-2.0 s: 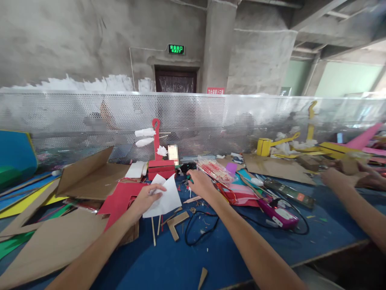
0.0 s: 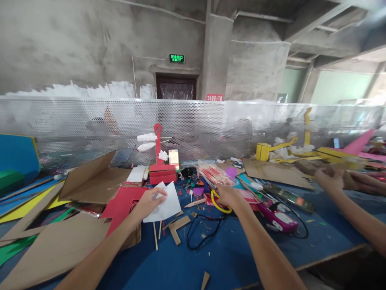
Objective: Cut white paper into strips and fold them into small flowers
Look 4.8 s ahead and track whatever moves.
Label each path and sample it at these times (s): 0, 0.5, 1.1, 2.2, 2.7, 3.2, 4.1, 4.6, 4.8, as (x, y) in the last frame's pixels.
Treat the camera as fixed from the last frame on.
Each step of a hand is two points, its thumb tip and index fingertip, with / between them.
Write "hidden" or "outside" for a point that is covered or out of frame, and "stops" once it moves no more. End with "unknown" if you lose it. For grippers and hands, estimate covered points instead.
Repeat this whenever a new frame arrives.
white paper sheet: (163, 202) (165, 197) (169, 200) (172, 203) (151, 185) (141, 178) (149, 180) stops
scissors with yellow and red handles: (218, 199) (202, 183) (192, 188) (194, 184) hidden hidden (186, 199) stops
left hand: (165, 197)/(166, 196) (165, 196)/(164, 194) (168, 196)/(168, 189) (176, 202)/(179, 202) (158, 186)/(157, 179) (150, 179)/(145, 171) (155, 182)/(152, 173) stops
right hand: (222, 204)/(218, 192) (197, 187)/(198, 181) (181, 194)/(185, 187) (182, 188)/(186, 181) unknown

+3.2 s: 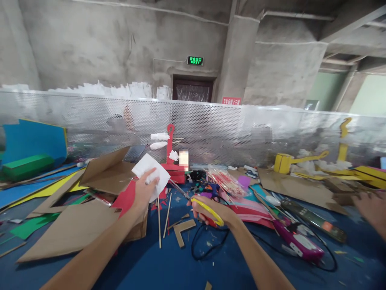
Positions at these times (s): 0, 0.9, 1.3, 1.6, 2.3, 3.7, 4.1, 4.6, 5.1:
white paper sheet: (151, 176) (158, 178) (158, 177) (159, 177) (163, 180) (167, 182) (171, 185) stops
left hand: (159, 178)/(156, 169) (164, 181)/(162, 172) (163, 181)/(161, 172) (164, 181)/(162, 171) (167, 184)/(166, 174) (173, 185)/(168, 173) (176, 189)/(172, 176) (174, 188)/(171, 178) (172, 185)/(172, 177)

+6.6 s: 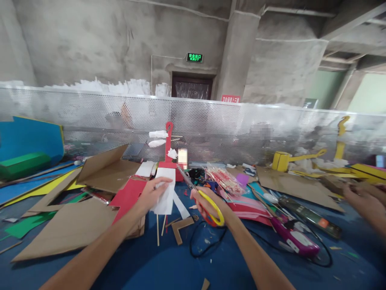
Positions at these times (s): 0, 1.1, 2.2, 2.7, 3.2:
white paper sheet: (163, 191) (153, 192) stops
scissors with yellow and red handles: (201, 197) (203, 227) stops
smartphone: (182, 158) (180, 155) (181, 157) (191, 149) (184, 188)
left hand: (168, 185)/(171, 182) (140, 197)/(147, 192) (141, 198)/(147, 193) (141, 197)/(147, 191) (166, 207)/(162, 186)
right hand: (192, 193)/(192, 200) (187, 158)/(184, 148) (184, 157)/(185, 156) (194, 151)/(194, 149) (195, 188)/(195, 182)

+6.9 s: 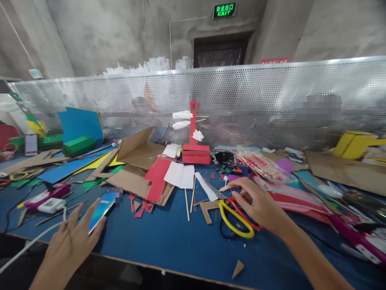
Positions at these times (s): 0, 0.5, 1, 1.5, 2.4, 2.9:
white paper strip: (206, 186) (206, 186) (201, 179) (202, 171) (200, 179) (202, 177)
right hand: (235, 194)/(229, 187) (225, 194)/(223, 192) (208, 189)/(207, 188) (205, 176)/(205, 177) (205, 177)/(204, 179) (207, 178)/(206, 180)

